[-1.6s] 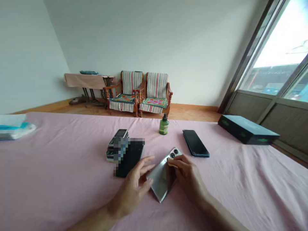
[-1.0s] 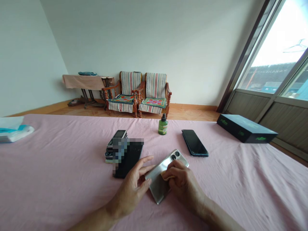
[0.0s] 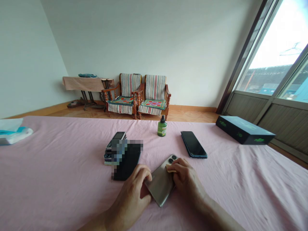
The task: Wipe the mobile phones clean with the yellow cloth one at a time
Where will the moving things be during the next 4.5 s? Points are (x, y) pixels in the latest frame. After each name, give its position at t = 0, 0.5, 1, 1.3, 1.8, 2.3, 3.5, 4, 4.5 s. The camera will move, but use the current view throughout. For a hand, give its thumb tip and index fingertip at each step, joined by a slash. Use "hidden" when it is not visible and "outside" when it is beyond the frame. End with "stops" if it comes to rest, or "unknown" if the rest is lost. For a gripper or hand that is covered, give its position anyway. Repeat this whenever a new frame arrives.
silver-backed smartphone: (163, 180) (164, 180) (165, 180) (166, 180) (165, 180) (164, 176) (158, 166) (175, 155) hidden
small yellow cloth: (170, 169) (175, 168) (177, 167) (185, 164) (180, 173) (178, 173) (180, 165) (210, 149) (213, 147)
left hand: (142, 195)/(151, 185) (142, 194)/(149, 185) (143, 193)/(151, 187) (144, 193)/(152, 190) (146, 190)/(152, 192) (142, 185)/(151, 183) (154, 172)/(144, 180) (173, 161)/(171, 164) unknown
right hand: (178, 176)/(165, 172) (181, 173)/(171, 172) (183, 171)/(174, 171) (188, 166)/(182, 167) (185, 176)/(178, 179) (183, 176)/(177, 178) (184, 169)/(177, 169) (211, 150)/(206, 147) (214, 149)/(210, 146)

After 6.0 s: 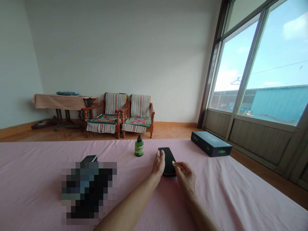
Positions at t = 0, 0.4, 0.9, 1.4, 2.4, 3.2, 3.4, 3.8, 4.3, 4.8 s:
black smartphone: (93, 192) (93, 192) (93, 192) (98, 194) (125, 205) (125, 205) (121, 205) (127, 205) stops
small yellow cloth: (176, 164) (180, 166) (156, 175) (155, 178) (133, 203) (134, 178) (132, 198) (136, 178) (134, 178) (129, 183)
right hand: (177, 166)/(174, 166) (179, 167)/(177, 164) (160, 179)/(155, 178) (160, 182)/(153, 182) (144, 208)/(128, 211) (140, 182)/(129, 182) (139, 203)/(126, 205) (142, 182)/(132, 185) (140, 182)/(130, 188) (136, 186)/(127, 192)

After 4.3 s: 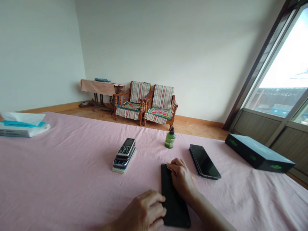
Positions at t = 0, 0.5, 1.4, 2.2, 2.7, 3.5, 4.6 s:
small yellow cloth: (169, 167) (166, 171) (164, 171) (166, 167) (165, 168) (165, 175) (170, 218)
left hand: (163, 221)/(170, 218) (159, 223)/(169, 218) (159, 223)/(168, 222) (160, 223)/(172, 220) (159, 223)/(172, 221) (159, 220)/(172, 223) (148, 206)/(170, 193)
right hand: (176, 173)/(166, 175) (172, 175)/(164, 178) (171, 177)/(161, 179) (173, 171)/(163, 172) (172, 172)/(161, 173) (173, 180)/(161, 179) (177, 230)/outside

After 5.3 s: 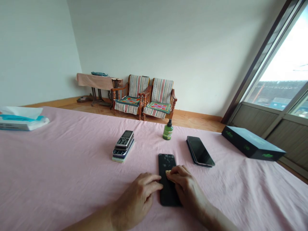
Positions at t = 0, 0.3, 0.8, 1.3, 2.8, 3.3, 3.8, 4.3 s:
small yellow cloth: (168, 174) (162, 164) (163, 165) (173, 165) (167, 157) (164, 162) (165, 158) (169, 174)
left hand: (149, 194)/(167, 188) (158, 202)/(170, 195) (158, 200)/(172, 195) (156, 199)/(170, 194) (154, 200)/(169, 192) (154, 199)/(169, 193) (157, 201)/(168, 198) (158, 203)/(166, 199)
right hand: (176, 178)/(164, 177) (172, 170)/(162, 170) (170, 173)/(161, 175) (178, 167)/(170, 171) (172, 161)/(164, 164) (170, 168)/(161, 171) (171, 163)/(160, 163) (176, 179)/(165, 180)

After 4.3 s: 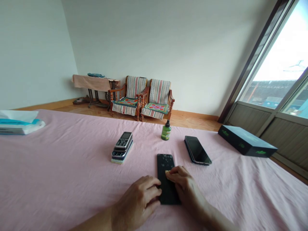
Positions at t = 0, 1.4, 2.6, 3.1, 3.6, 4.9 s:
small yellow cloth: (168, 174) (178, 193) (167, 179) (160, 179) (172, 198) (167, 158)
left hand: (158, 203)/(165, 198) (155, 200)/(164, 182) (153, 200)/(161, 170) (153, 200)/(159, 165) (158, 202)/(164, 175) (160, 206)/(164, 176)
right hand: (175, 178)/(164, 180) (182, 200)/(171, 196) (176, 185)/(164, 187) (167, 188)/(154, 183) (176, 209)/(165, 206) (171, 161)/(163, 163)

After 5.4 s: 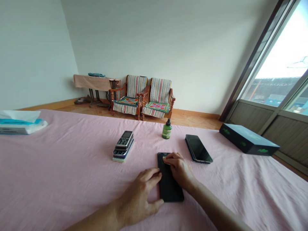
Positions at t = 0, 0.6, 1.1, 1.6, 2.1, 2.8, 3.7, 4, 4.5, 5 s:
black smartphone: (169, 176) (169, 177) (167, 176) (156, 169) (157, 169) (158, 169) (159, 169) (160, 168) (157, 171) (156, 165)
small yellow cloth: (166, 160) (171, 205) (172, 174) (162, 172) (164, 149) (158, 162) (161, 157) (155, 173) (171, 151) (174, 149)
left hand: (159, 203)/(165, 175) (159, 202)/(166, 176) (159, 204)/(169, 178) (154, 190)/(160, 168) (151, 192)/(161, 167) (151, 192)/(161, 166) (154, 190)/(163, 178) (157, 189)/(164, 186) (149, 184)/(156, 185) (150, 173)/(155, 168)
right hand: (171, 163)/(161, 165) (176, 200)/(169, 208) (175, 179)/(166, 175) (167, 177)/(156, 172) (170, 156)/(159, 149) (166, 165)/(154, 167) (167, 164)/(155, 159) (162, 181)/(148, 173) (176, 155)/(165, 150) (174, 151)/(169, 147)

